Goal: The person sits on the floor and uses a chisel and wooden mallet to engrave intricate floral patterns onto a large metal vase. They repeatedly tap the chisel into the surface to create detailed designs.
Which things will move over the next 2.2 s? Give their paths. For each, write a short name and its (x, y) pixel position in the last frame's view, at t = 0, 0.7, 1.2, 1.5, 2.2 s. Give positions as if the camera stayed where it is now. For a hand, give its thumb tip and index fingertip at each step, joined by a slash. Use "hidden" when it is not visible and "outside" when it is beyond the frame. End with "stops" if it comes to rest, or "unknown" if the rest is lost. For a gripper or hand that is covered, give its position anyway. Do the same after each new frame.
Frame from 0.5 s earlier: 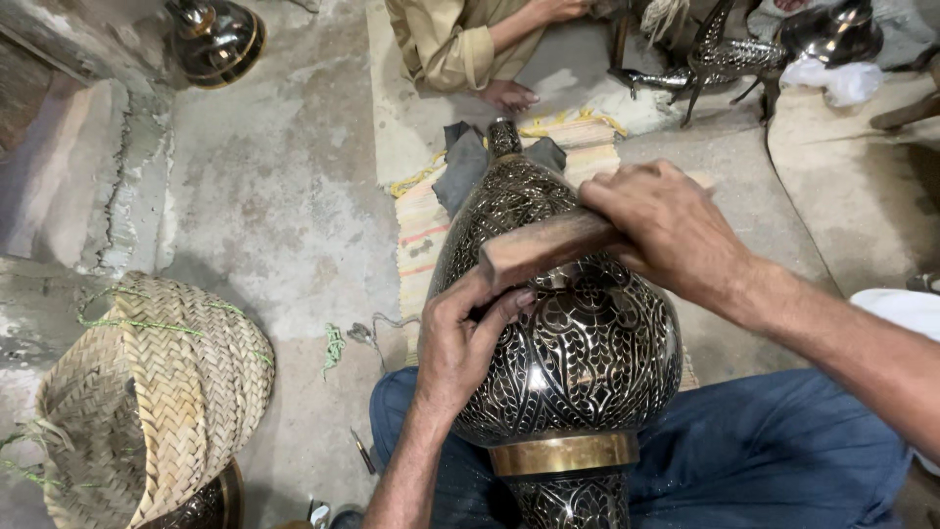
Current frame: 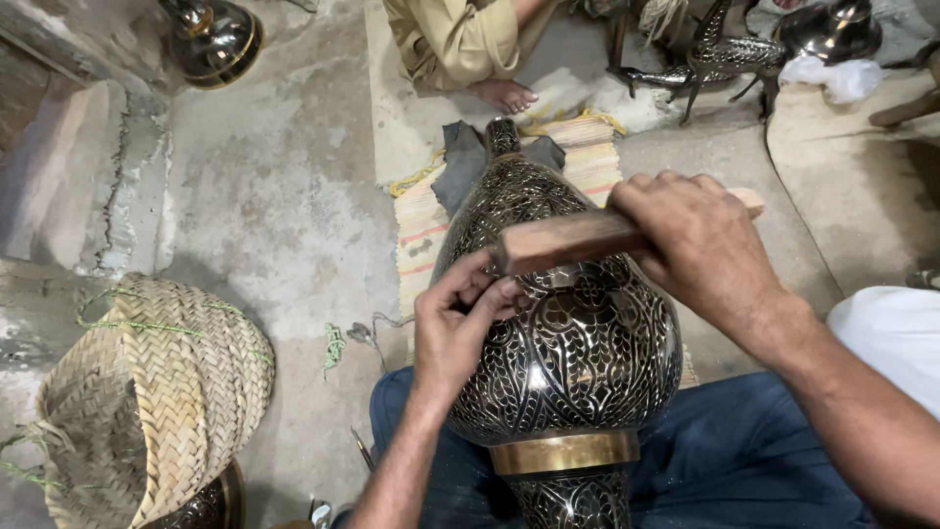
wooden mallet: (609, 231) (639, 174) (628, 196) (619, 193) (674, 144)
small metal chisel: (510, 287) (527, 274) stops
right hand: (628, 237)/(621, 208) (624, 206)/(632, 173) (615, 237)/(619, 199) (629, 236)/(640, 208) (614, 209)/(625, 187)

